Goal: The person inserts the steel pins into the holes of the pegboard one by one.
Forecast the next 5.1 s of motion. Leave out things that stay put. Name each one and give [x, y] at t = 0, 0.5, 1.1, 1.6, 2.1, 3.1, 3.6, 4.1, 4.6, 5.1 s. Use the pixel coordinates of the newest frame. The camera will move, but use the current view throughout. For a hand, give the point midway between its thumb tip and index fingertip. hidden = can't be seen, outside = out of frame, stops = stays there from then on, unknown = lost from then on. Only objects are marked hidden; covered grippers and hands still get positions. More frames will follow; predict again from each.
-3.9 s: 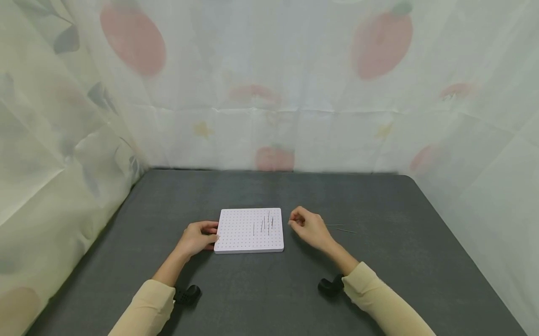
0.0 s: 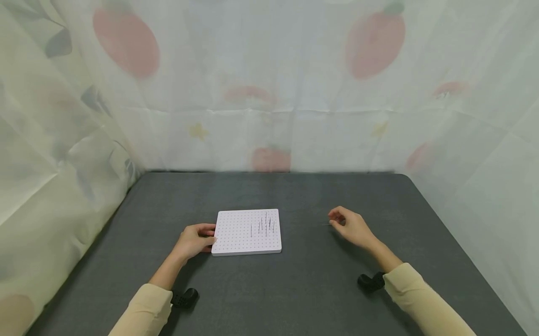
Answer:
thin steel pin: hidden hidden hidden [339, 229] [339, 227] [333, 224] [322, 221] [311, 221] [299, 224] [290, 225]
right hand: [325, 221] [334, 227] [335, 232] [335, 232] [335, 230] [329, 222] [318, 219] [307, 219] [295, 223] [287, 225]

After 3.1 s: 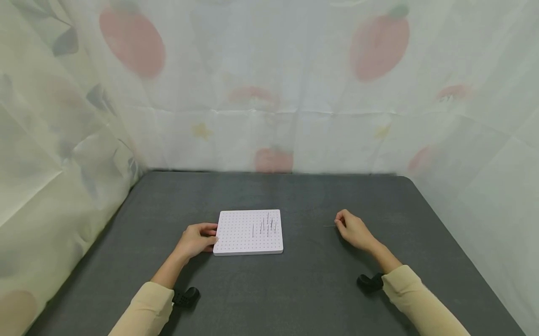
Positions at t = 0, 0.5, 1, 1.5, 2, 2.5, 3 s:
thin steel pin: [335, 225] [324, 222] [313, 222] [301, 225] [292, 226] [283, 228] hidden
right hand: [331, 223] [320, 220] [309, 220] [297, 224] [289, 226] [279, 229] unknown

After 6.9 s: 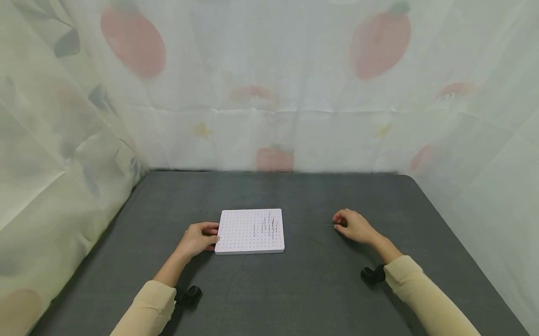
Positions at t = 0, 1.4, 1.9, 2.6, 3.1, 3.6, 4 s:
thin steel pin: [331, 225] [334, 226] [333, 225] [325, 222] [316, 221] [304, 223] hidden
right hand: [329, 226] [329, 227] [329, 227] [320, 222] [311, 223] [298, 225] unknown

